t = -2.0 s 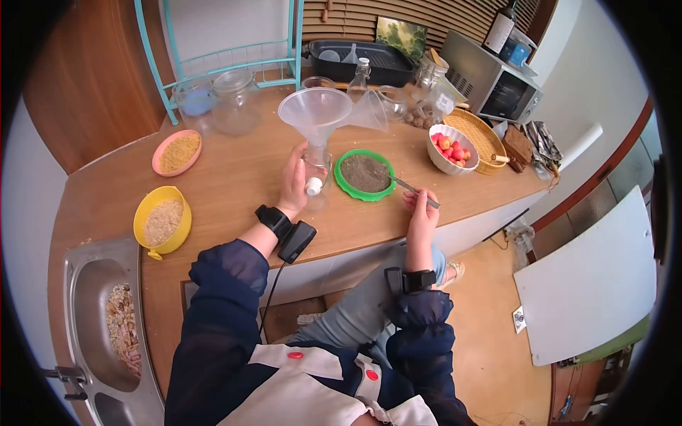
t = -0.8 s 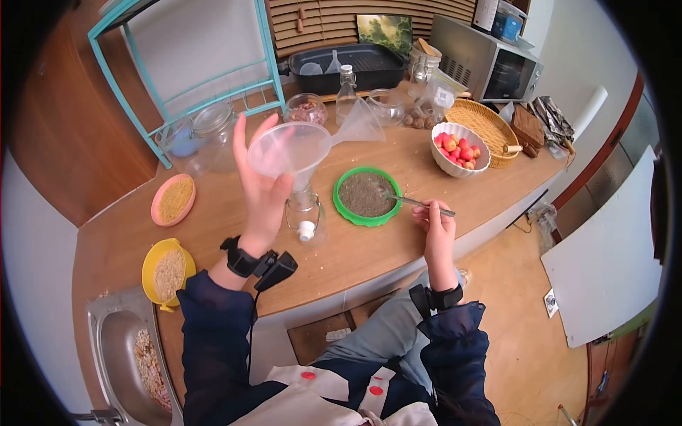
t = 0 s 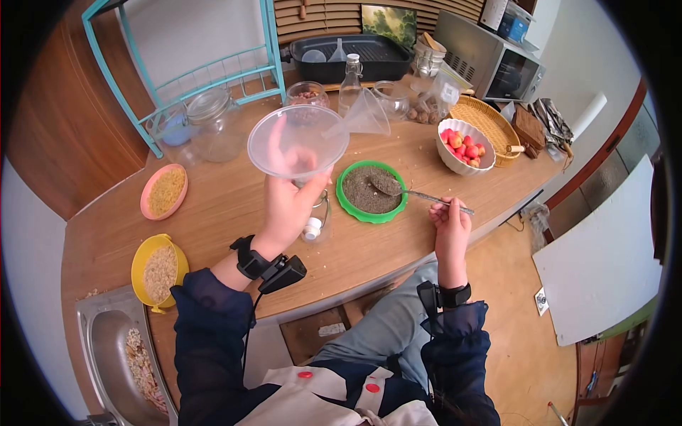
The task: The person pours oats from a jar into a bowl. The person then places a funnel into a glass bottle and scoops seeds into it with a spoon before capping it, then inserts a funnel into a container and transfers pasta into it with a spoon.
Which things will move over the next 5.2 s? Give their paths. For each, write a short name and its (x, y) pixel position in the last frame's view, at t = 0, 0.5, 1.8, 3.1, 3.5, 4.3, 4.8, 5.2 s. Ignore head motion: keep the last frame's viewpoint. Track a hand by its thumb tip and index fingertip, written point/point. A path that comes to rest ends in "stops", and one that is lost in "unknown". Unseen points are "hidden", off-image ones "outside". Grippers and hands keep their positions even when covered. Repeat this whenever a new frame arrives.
metal spoon: (419, 195) (420, 197) (395, 106) hidden hidden hidden hidden hidden
large clear plastic funnel: (298, 145) (311, 151) (321, 145) stops
left hand: (327, 168)/(286, 117) (339, 179)/(292, 118) (334, 172)/(309, 129) (336, 175)/(314, 141) (335, 172)/(312, 135) (335, 173)/(302, 126) stops
right hand: (458, 200)/(445, 199) (459, 203)/(447, 202) (486, 96)/(459, 97) unknown

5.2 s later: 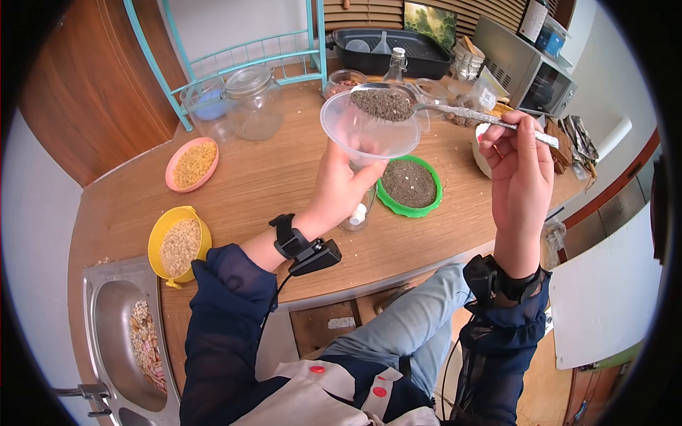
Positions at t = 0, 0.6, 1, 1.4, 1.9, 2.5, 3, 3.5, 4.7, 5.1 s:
metal spoon: hidden (438, 117) (440, 117) (456, 125) (482, 137) (490, 143) (450, 131) (450, 155) (447, 204) (451, 200)
large clear plastic funnel: (370, 129) (371, 129) (370, 129) (358, 127) (349, 122) (349, 125) (363, 129) (362, 130) hidden hidden
left hand: (382, 159)/(354, 111) (383, 164)/(359, 113) (383, 165)/(352, 110) (384, 155)/(374, 141) (378, 149)/(374, 152) (375, 147)/(370, 149) (380, 154)/(364, 129) (383, 158)/(362, 111) unknown

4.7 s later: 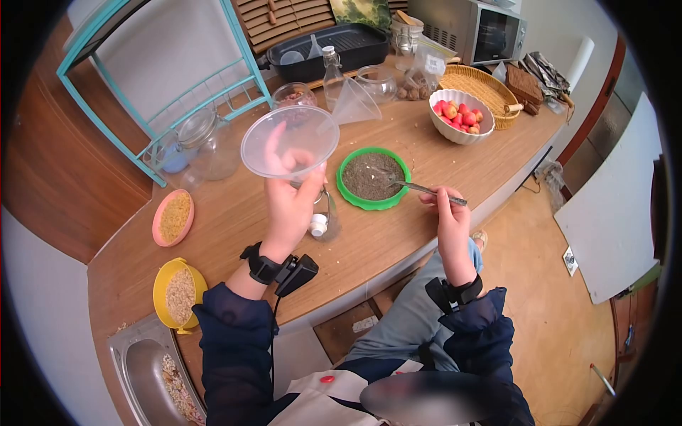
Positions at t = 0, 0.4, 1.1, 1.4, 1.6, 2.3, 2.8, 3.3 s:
metal spoon: (413, 186) (417, 180) (420, 181) (421, 180) (424, 180) (436, 96) (364, 87) (367, 94)
right hand: (442, 190)/(433, 189) (450, 185)/(438, 184) (454, 187)/(443, 185) (456, 187)/(445, 185) (458, 187)/(446, 184) (505, 97)/(484, 94) (458, 65)/(427, 67) (461, 76)/(430, 79)

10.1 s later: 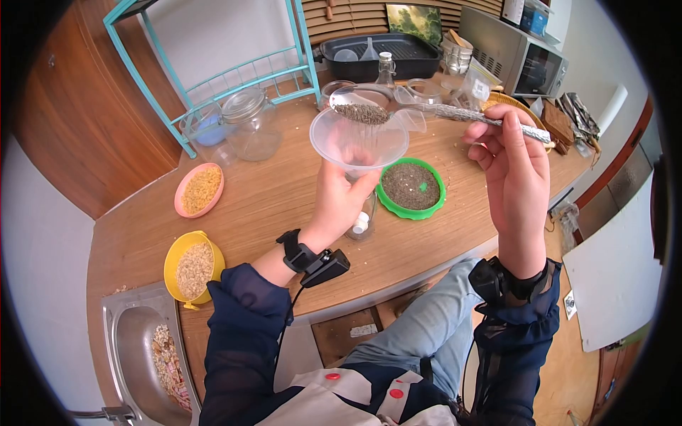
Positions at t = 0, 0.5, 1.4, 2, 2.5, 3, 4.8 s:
metal spoon: (434, 109) (434, 111) (433, 115) (435, 127) (434, 127) (470, 120) (444, 193)

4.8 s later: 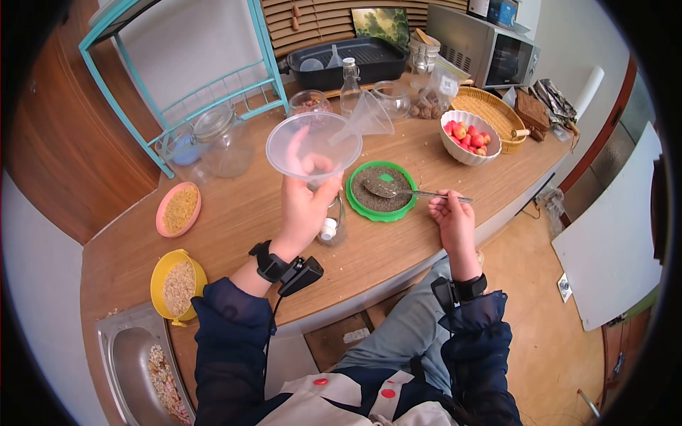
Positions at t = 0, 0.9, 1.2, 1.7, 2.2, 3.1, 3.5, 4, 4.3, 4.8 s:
metal spoon: (416, 193) (422, 189) (428, 179) (436, 112) (397, 96) (394, 112) (391, 118) (389, 117) stops
right hand: (453, 191)/(440, 192) (460, 193)/(447, 191) (466, 176)/(452, 177) (500, 102)/(479, 103) (482, 80)/(453, 79) (477, 99)/(447, 102) (477, 106)/(445, 106) (476, 106)/(442, 105) (476, 106)/(441, 106) (472, 111)/(438, 110)

